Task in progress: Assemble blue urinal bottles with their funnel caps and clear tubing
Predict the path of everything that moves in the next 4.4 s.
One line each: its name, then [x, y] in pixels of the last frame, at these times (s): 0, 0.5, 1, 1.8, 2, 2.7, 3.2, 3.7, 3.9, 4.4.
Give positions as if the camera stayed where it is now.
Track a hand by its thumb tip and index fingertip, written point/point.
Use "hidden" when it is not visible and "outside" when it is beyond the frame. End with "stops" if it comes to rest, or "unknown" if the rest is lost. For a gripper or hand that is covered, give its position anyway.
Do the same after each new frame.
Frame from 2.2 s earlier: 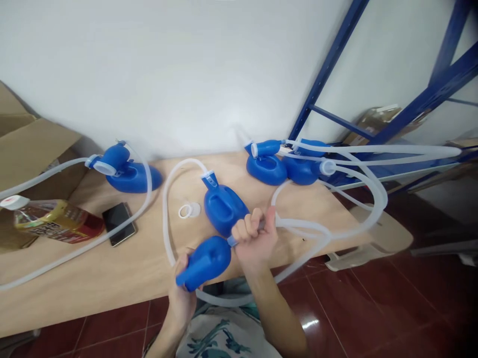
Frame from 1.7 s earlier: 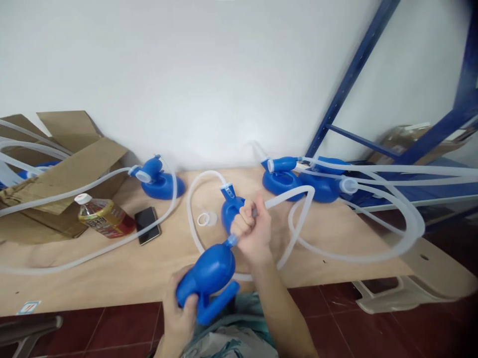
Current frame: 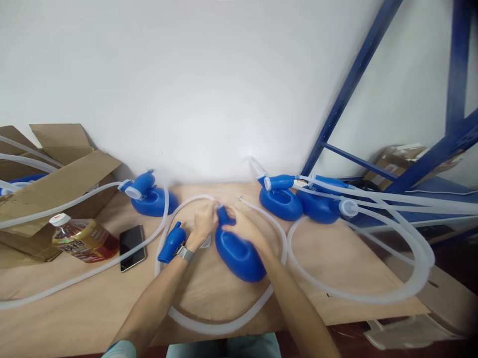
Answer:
blue urinal bottle: [240, 251] [242, 248] [247, 250] [252, 231] [252, 231] [252, 231] [248, 232] [249, 236] stops
clear tube with connector cap: [217, 329] [216, 350] [220, 343] stops
white plastic ring: [196, 242] [196, 242] [195, 249] [193, 260] [192, 260] [193, 259] [193, 259] hidden hidden hidden
white plastic ring: [204, 241] [204, 241] [203, 240] [201, 239] [206, 247] [214, 265] [219, 212] [222, 219] stops
clear plastic cap with strap: [206, 242] [206, 242] [204, 241] [201, 239] [207, 247] [215, 266] [217, 262] stops
left hand: [210, 205]/[215, 201] [213, 203]/[211, 207] [219, 224]/[212, 240] [196, 266]/[199, 266] [195, 262]/[197, 250] [212, 273]/[213, 270] [221, 212]/[219, 205] [229, 223]/[223, 210] [229, 223]/[224, 210] [229, 223]/[233, 206]
right hand: [222, 229]/[220, 208] [227, 229]/[218, 211] [228, 245]/[216, 230] [204, 251]/[201, 243] [205, 255]/[203, 253] [222, 273]/[213, 256] [252, 227]/[253, 215] [255, 228]/[255, 220] stops

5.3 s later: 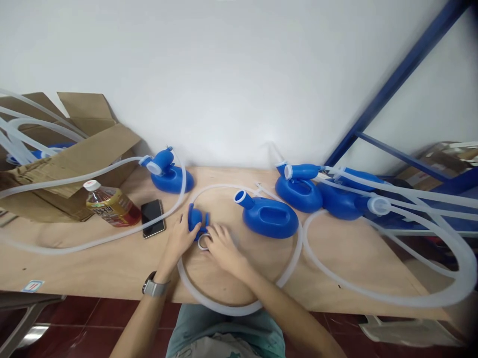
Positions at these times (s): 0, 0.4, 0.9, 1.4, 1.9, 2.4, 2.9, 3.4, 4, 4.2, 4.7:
blue funnel cup with handle: [196, 220] [194, 214] [226, 224] [235, 220] [236, 225] [236, 233] [223, 224] [213, 218] [244, 247] [246, 257] [253, 249]
white plastic ring: [204, 242] [218, 227] [254, 226] [267, 222] [267, 229] [266, 227] [245, 222] [230, 219] [273, 248] [274, 255] hidden
clear plastic cap with strap: [230, 241] [230, 241] [230, 241] [230, 241] [230, 241] [229, 240] [228, 239] [250, 255] [274, 250] [275, 257] [277, 250]
left hand: [198, 220]/[188, 203] [194, 217]/[176, 200] [234, 234]/[204, 218] [243, 231]/[214, 215] [243, 233]/[216, 218] [249, 239]/[216, 224] unknown
right hand: [205, 249]/[204, 241] [221, 232]/[223, 237] [253, 235]/[251, 213] [266, 231]/[262, 207] [264, 237]/[260, 215] [266, 233]/[252, 214] [228, 256]/[225, 241] [250, 231]/[247, 248] [279, 216]/[253, 225] [274, 218]/[243, 231] [267, 219]/[248, 227]

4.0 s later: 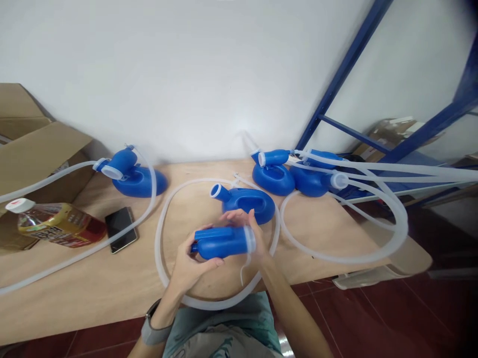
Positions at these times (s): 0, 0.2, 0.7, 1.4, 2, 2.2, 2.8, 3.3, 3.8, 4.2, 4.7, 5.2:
blue funnel cup with handle: [221, 243] [223, 253] [231, 243] [227, 250] [226, 248] [223, 250] [222, 249] [222, 249] [220, 251] [211, 248] [191, 234] [196, 222]
white plastic ring: [247, 240] [247, 247] hidden hidden hidden hidden hidden hidden hidden hidden [204, 224] [211, 216]
clear plastic cap with strap: [250, 240] [250, 247] [254, 239] [247, 240] hidden hidden hidden hidden hidden hidden [206, 224] [212, 216]
left hand: [222, 258]/[211, 229] [220, 271]/[219, 233] [225, 251]/[235, 244] [228, 249]/[221, 235] [229, 258]/[224, 238] [227, 258]/[211, 224] [227, 259]/[206, 223] [227, 257]/[204, 222] [225, 255]/[196, 219] [217, 253]/[194, 221] [191, 232]/[169, 216] [190, 212]/[187, 199]
right hand: [251, 206]/[229, 219] [245, 210]/[217, 227] [241, 211]/[224, 222] [247, 242]/[228, 221] [244, 231]/[231, 224] [238, 234]/[230, 226] [239, 229]/[229, 229] [238, 230]/[230, 227] [238, 242]/[224, 230] [225, 247]/[216, 230] [237, 179]/[239, 174] [226, 158]/[224, 153]

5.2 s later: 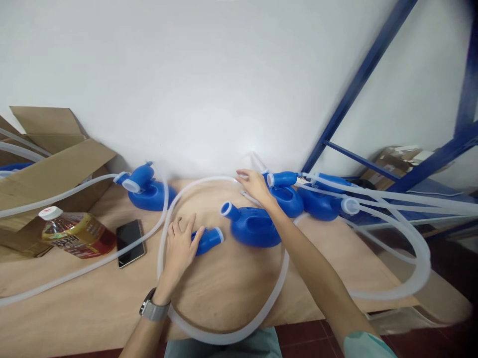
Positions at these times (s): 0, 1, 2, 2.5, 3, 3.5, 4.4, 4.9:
blue funnel cup with handle: [205, 240] [196, 241] [196, 241] [196, 241] [196, 241] [196, 241] [183, 253] [176, 235]
blue urinal bottle: [255, 227] [253, 228] [253, 231] [249, 240] [249, 238] [249, 238] [244, 235] [244, 235]
clear tube with connector cap: [220, 338] [215, 332] [209, 334] [213, 337] [210, 329] [210, 329] [219, 349] outside
white plastic ring: [220, 235] hidden hidden hidden hidden hidden [183, 228] [148, 242]
clear plastic cap with strap: [220, 235] hidden hidden hidden hidden hidden [183, 226] [146, 242]
left hand: [200, 229]/[197, 216] [236, 212]/[228, 198] [231, 208]/[230, 198] [233, 206]/[226, 199] [232, 207]/[227, 200] [231, 208]/[223, 197] [180, 250]/[173, 228] [164, 236]/[166, 227]
right hand: [237, 178]/[235, 172] [260, 220]/[260, 214] [258, 219]/[259, 221] [239, 207]/[231, 210] [232, 215]/[227, 211] unknown

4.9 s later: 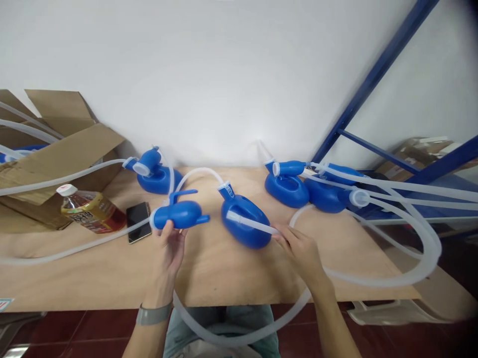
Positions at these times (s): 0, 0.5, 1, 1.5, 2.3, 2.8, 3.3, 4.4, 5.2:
blue funnel cup with handle: [180, 215] [188, 209] [174, 158] [191, 163] [208, 177] [203, 171] [194, 176] [200, 182] [197, 171]
clear tube with connector cap: [232, 340] [233, 335] [262, 267] [183, 224] [188, 207] [190, 200] [188, 205] [178, 244] [290, 185]
white plastic ring: [154, 220] [160, 210] [139, 163] [166, 163] [182, 176] [180, 174] [168, 178] [179, 181] [171, 179]
clear plastic cap with strap: [152, 220] [159, 210] [137, 163] [165, 162] [180, 176] [178, 173] [166, 177] [177, 180] [169, 179]
left hand: [168, 215]/[171, 208] [186, 211]/[173, 198] [176, 166]/[143, 142] [192, 161]/[181, 151] [204, 177]/[198, 173] [203, 174]/[195, 167] [194, 177]/[186, 172] [196, 170]/[191, 159] [198, 174]/[187, 160]
right hand: [275, 232]/[269, 226] [267, 225]/[263, 217] [259, 168]/[248, 160] [238, 174]/[231, 170] [251, 175]/[247, 175] [243, 177]/[239, 176] [236, 183]/[232, 182] [226, 184]/[227, 180] [239, 166]/[228, 160]

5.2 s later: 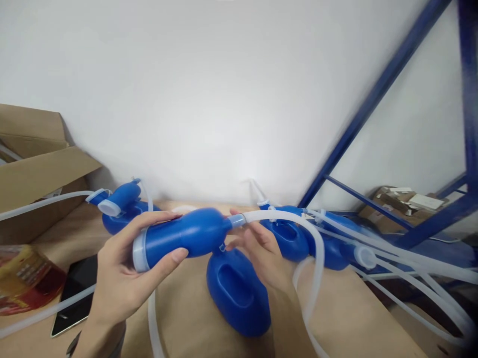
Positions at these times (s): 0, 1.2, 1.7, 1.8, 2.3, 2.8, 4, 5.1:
blue funnel cup with handle: [184, 238] [190, 240] [195, 235] [198, 234] [203, 243] [217, 291] [187, 193] [187, 196]
blue urinal bottle: [238, 290] [238, 290] [238, 290] [238, 290] [238, 290] [239, 298] [184, 218] [186, 224]
clear tube with connector cap: [317, 273] [321, 280] [324, 280] [322, 281] [344, 297] outside outside [165, 273]
white plastic ring: [142, 250] [150, 246] [155, 238] [159, 239] [160, 247] [183, 274] hidden hidden
clear plastic cap with strap: [138, 251] [146, 247] [153, 239] [156, 239] [157, 248] [181, 274] hidden hidden
blue funnel cup with handle: [288, 213] [288, 213] [288, 213] [288, 213] [288, 213] [288, 213] [288, 213] [253, 261]
clear tube with connector cap: [426, 261] [426, 261] [426, 261] [426, 261] [426, 261] [426, 261] [426, 261] outside
left hand: [185, 238]/[172, 216] [192, 245]/[185, 223] [192, 239]/[186, 219] [194, 238]/[187, 219] [199, 250]/[193, 225] [208, 261]/[200, 259] [188, 247]/[195, 236] [164, 290]/[180, 280]
right hand: [241, 226]/[225, 212] [228, 232]/[224, 232] [231, 228]/[225, 232] [232, 226]/[226, 232] [239, 238]/[237, 242] [244, 291]/[246, 265] [260, 225]/[254, 212] [251, 274]/[249, 239]

